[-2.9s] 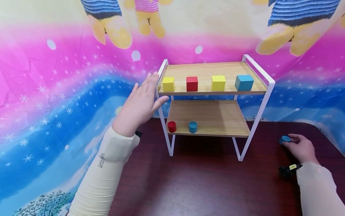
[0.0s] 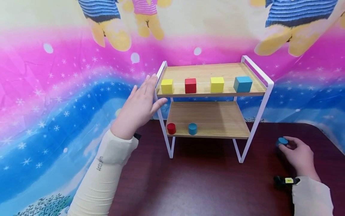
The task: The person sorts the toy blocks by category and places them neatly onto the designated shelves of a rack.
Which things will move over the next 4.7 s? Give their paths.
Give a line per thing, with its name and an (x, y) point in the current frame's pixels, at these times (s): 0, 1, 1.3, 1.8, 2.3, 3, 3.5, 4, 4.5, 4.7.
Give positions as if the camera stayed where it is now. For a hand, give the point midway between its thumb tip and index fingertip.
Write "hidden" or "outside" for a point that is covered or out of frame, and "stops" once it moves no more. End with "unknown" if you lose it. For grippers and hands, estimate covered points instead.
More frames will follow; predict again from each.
blue cylinder block: (282, 142) (281, 134) (280, 134) (281, 131) (279, 130) (272, 129) (266, 131) (257, 133) (248, 133) (243, 133)
right hand: (286, 141) (284, 134) (284, 132) (284, 130) (282, 128) (275, 128) (269, 130) (259, 132) (251, 133) (247, 133)

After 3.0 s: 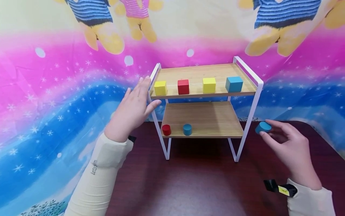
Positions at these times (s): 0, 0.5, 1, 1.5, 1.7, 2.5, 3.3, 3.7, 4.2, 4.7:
blue cylinder block: (263, 128) (258, 130) (248, 131) (240, 132) (236, 132) (221, 130) (212, 128) stops
right hand: (266, 127) (261, 128) (251, 131) (243, 132) (239, 132) (224, 129) (215, 127) stops

